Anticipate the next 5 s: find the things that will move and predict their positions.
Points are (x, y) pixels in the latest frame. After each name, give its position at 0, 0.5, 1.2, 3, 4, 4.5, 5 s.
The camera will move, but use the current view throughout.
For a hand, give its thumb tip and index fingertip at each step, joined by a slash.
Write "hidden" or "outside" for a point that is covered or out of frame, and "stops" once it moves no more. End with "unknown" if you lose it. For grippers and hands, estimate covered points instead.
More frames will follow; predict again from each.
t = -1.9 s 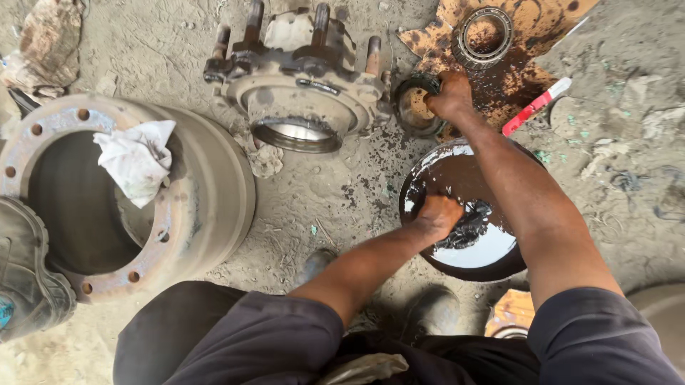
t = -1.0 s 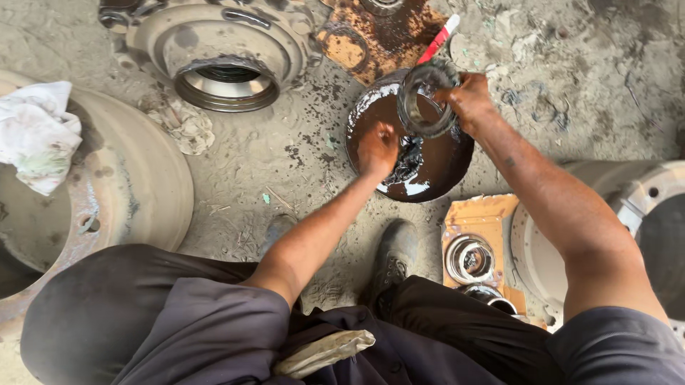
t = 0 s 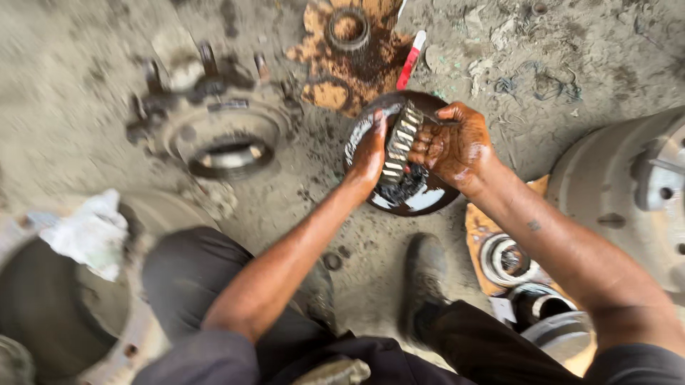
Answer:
large tapered roller bearing: (404, 142) (362, 150) (358, 154) (367, 173) (364, 159) (348, 156) (363, 155)
left hand: (375, 109)/(412, 122) (336, 97)/(379, 129) (327, 93)/(369, 135) (360, 128)/(370, 112) (328, 112)/(376, 145) (309, 116)/(359, 144) (309, 112)/(363, 145)
right hand: (441, 110)/(411, 118) (394, 154)/(376, 137) (373, 179)/(345, 167) (376, 156)/(358, 142) (384, 155)/(363, 128) (381, 160)/(365, 147) (377, 149)/(371, 113)

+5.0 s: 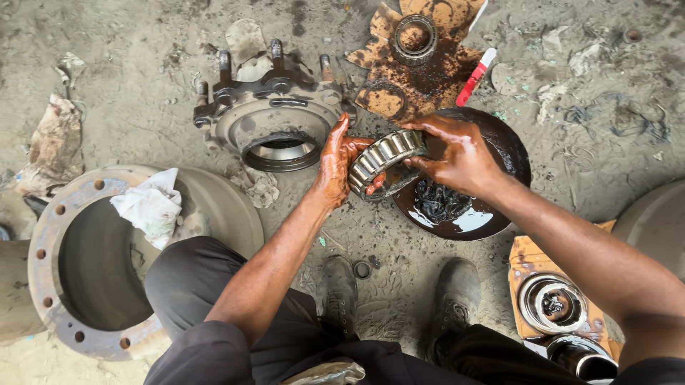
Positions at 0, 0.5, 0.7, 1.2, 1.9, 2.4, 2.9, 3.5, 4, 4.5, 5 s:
large tapered roller bearing: (387, 164) (385, 163) (383, 160) (380, 151) (381, 158) (377, 153) (372, 150) (368, 145) (352, 147) (356, 151) (353, 154)
left hand: (340, 112)/(390, 152) (337, 114)/(387, 151) (328, 115)/(383, 142) (363, 125)/(373, 134) (367, 132)/(375, 136) (360, 124)/(367, 127) (359, 124)/(368, 125) (358, 124)/(367, 125) (337, 122)/(349, 130) stops
right hand: (402, 160)/(401, 123) (406, 157)/(410, 132) (421, 156)/(418, 144) (411, 157)/(409, 137) (406, 185)/(396, 145) (411, 216)/(387, 194) (409, 180)/(395, 147) (386, 198)/(372, 177) (398, 213)/(382, 203) (377, 222)/(380, 219) (368, 226)/(362, 206)

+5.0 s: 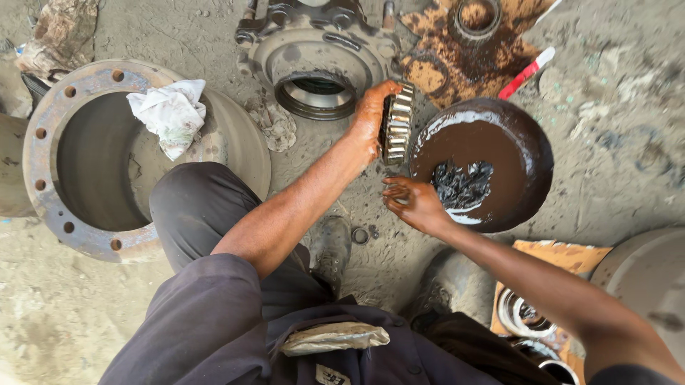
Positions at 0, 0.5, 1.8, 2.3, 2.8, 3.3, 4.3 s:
large tapered roller bearing: (398, 124) (433, 126) (467, 76) (461, 83) (446, 87) (454, 74) (426, 57)
left hand: (397, 83)/(403, 94) (424, 80)/(432, 90) (453, 83)/(452, 56) (445, 95)/(443, 75) (430, 91)/(433, 76) (459, 81)/(439, 69) (431, 57)/(424, 39)
right hand: (387, 202)/(384, 180) (470, 99)/(445, 105) (555, 58)/(550, 21) (466, 130)/(451, 81) (496, 118)/(504, 63) (484, 78)/(505, 55) (489, 106)/(460, 107)

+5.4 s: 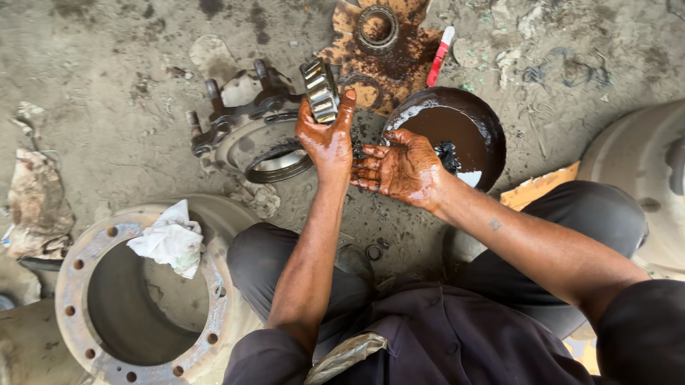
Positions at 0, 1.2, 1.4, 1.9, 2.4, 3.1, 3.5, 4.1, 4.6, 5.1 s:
large tapered roller bearing: (322, 91) (325, 114) (328, 114) (338, 111) (361, 126) (384, 141) (404, 164) (401, 152) (474, 166) (446, 152)
black oil-soaked rag: (446, 159) (446, 159) (446, 159) (446, 159) (446, 159) hidden hidden (415, 144) (489, 174) (458, 140)
left hand: (351, 93)/(336, 96) (349, 104)/(335, 101) (353, 105)/(338, 100) (361, 105)/(347, 97) (360, 136)/(351, 134) (401, 157)/(380, 148) (407, 140)/(402, 144) (369, 128)/(381, 138) (397, 149)/(405, 158) (411, 150)/(417, 158)
right hand: (386, 132)/(357, 149) (374, 173)/(371, 171) (373, 176)/(370, 172) (375, 183)/(369, 175) (386, 137)/(368, 128) unknown

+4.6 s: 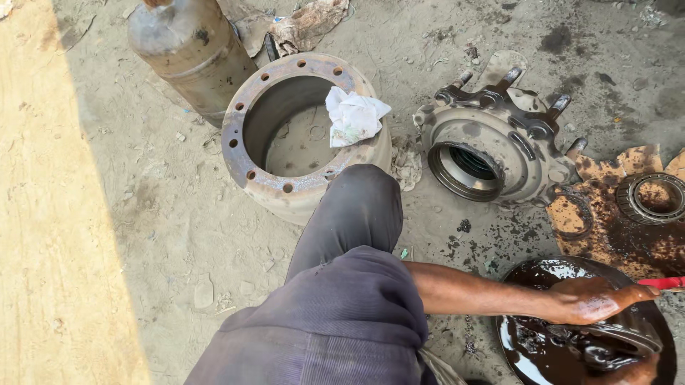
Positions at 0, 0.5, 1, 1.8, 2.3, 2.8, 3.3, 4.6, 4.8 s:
large tapered roller bearing: (610, 336) (597, 296) (556, 284) (573, 278) (585, 280) (565, 266) (526, 249) (518, 279) (516, 280)
black oil-soaked rag: (606, 358) (626, 300) (580, 288) (582, 292) (590, 300) (528, 290) (548, 297) (549, 270) (549, 264)
left hand: (555, 246)/(545, 259) (568, 260)/(559, 272) (584, 248)/(572, 251) (595, 252)/(546, 271) (566, 223)/(569, 233) (553, 221)/(553, 238) (529, 211)/(528, 224) (529, 254)/(529, 261) (526, 251)/(524, 259)
right hand: (595, 324)/(621, 314) (597, 307)/(624, 285) (570, 305)/(595, 278) (566, 299)/(599, 273) (556, 289)/(569, 288) (527, 284)/(517, 282) (525, 299)/(549, 312) (532, 269)/(564, 266) (536, 274)/(576, 272)

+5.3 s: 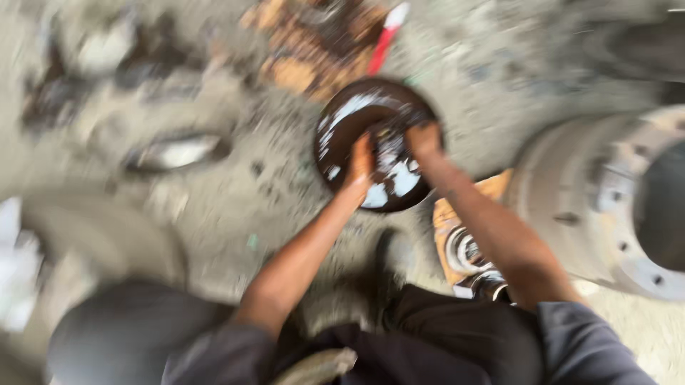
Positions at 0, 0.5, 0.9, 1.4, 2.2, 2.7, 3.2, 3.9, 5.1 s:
large tapered roller bearing: (383, 150) (374, 146) (375, 152) (377, 160) (378, 167) (383, 172) (375, 158) (371, 150) (367, 158)
black oil-soaked rag: (400, 126) (384, 131) (402, 120) (387, 147) (401, 154) (400, 165) (398, 157) (396, 158) (376, 124)
left hand: (363, 137)/(380, 134) (369, 137)/(377, 139) (380, 152)/(386, 148) (384, 172)/(379, 156) (401, 184)/(396, 168) (387, 177)/(383, 167) (368, 162)/(369, 164) (355, 157)/(355, 148) (367, 160)/(361, 146)
right hand: (405, 132)/(413, 124) (379, 137)/(389, 119) (398, 112)/(406, 98) (374, 145)/(380, 129) (403, 140)/(402, 141) (394, 141)/(391, 144) (403, 132)/(393, 132) (403, 122)/(390, 127) (375, 129)/(382, 124)

